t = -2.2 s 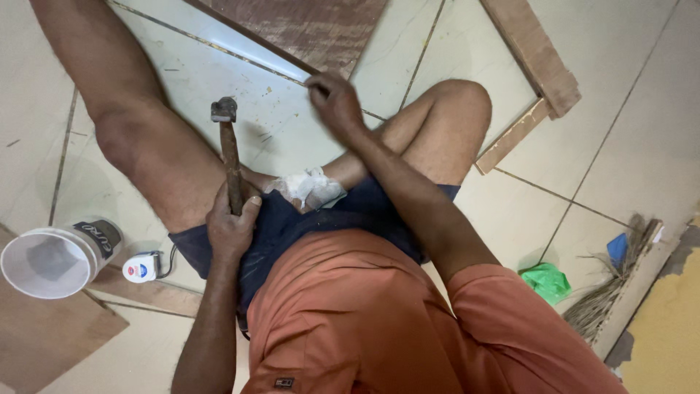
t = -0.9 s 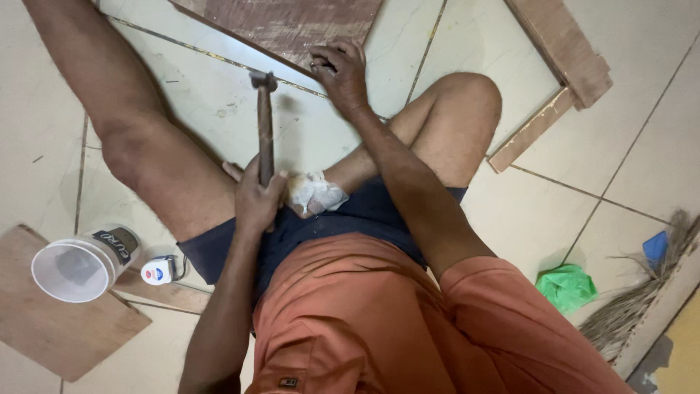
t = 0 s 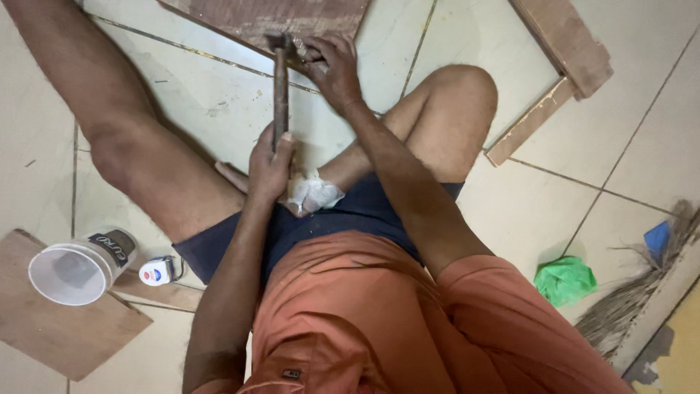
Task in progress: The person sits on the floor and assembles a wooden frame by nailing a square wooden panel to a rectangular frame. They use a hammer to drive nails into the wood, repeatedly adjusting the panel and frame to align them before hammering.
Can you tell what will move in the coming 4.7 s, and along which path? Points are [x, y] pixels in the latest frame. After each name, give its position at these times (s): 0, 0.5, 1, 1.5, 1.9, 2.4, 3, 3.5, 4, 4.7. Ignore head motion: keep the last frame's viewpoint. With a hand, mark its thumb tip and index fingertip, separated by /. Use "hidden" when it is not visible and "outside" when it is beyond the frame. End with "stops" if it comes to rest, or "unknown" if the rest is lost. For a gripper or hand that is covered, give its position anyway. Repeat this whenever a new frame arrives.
hammer with wooden handle: [281, 96] [283, 94] [289, 108] [290, 106] [288, 104] [264, 96] [200, 189] [213, 179] [215, 174] [221, 172]
square wooden panel on frame: [279, 15] [264, 15] [272, 13] [271, 11] [273, 8] [270, 9] [289, 38] stops
left hand: [289, 134]/[283, 118] [289, 138]/[282, 118] [292, 133]/[286, 122] [289, 137]/[290, 134] [286, 134]/[283, 122] [268, 146]/[274, 139] [236, 221]/[231, 212] [247, 212]/[240, 204] [249, 208]/[241, 202] [252, 208]/[240, 199]
right hand: [303, 64]/[303, 32] [301, 71]/[317, 15] [302, 72]/[316, 14] [300, 66]/[317, 11] [299, 65]/[317, 12] [299, 75]/[315, 15] [260, 138]/[254, 135] [248, 140]/[242, 138] [279, 135]/[274, 134] [326, 65]/[326, 57]

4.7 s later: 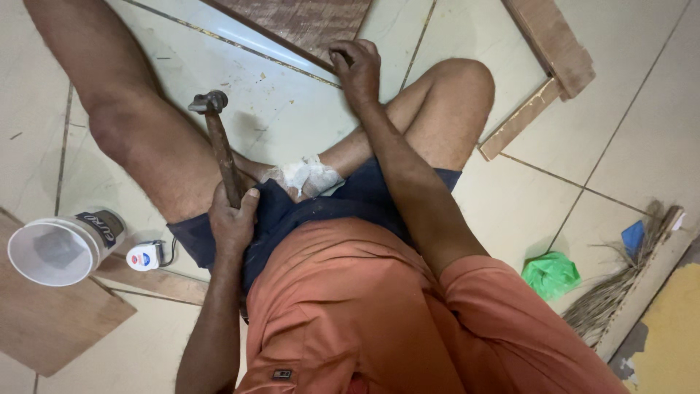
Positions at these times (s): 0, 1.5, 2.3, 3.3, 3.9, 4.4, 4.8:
hammer with wooden handle: [223, 153] [318, 93] [313, 82] [318, 96] [318, 97] [301, 93] [260, 107]
square wooden panel on frame: [306, 17] [296, 8] [289, 10] [285, 3] [288, 0] [284, 5] outside
left hand: [253, 191]/[241, 182] [314, 127]/[309, 118] [308, 136]/[301, 112] [312, 141]/[306, 114] [307, 131]/[302, 124] [297, 130]/[295, 125] [263, 146]/[257, 143]
right hand: [332, 54]/[333, 46] [326, 56]/[341, 19] [342, 44]/[375, 8] [339, 44]/[366, 9] [344, 50]/[365, 11] [337, 41]/[366, 10] [340, 41]/[367, 14]

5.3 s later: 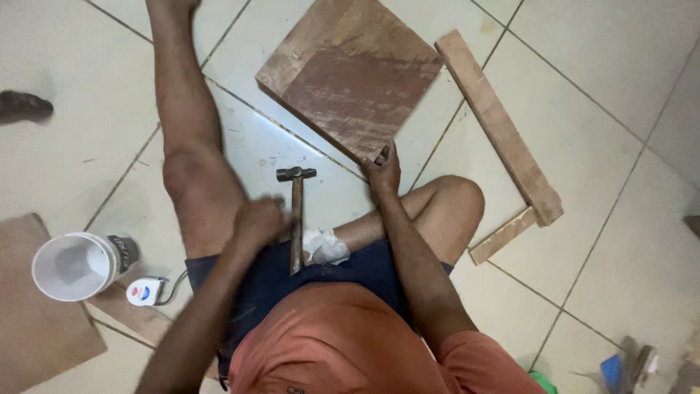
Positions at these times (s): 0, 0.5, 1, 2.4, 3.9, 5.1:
hammer with wooden handle: [296, 213] [296, 213] [296, 213] [296, 213] [297, 209] [250, 211]
square wooden panel on frame: [350, 74] [370, 76] [385, 84] [368, 115] [371, 130] [367, 124]
left hand: [290, 214]/[277, 210] [303, 119]/[292, 106] [333, 152]/[326, 157] [309, 120]/[292, 95] [313, 220]/[298, 186] [266, 229]/[245, 191]
right hand: [362, 157]/[393, 134] [414, 150]/[438, 128] [433, 140]/[465, 127] [418, 133]/[460, 112] [317, 150]/[317, 115] [293, 208]/[288, 200]

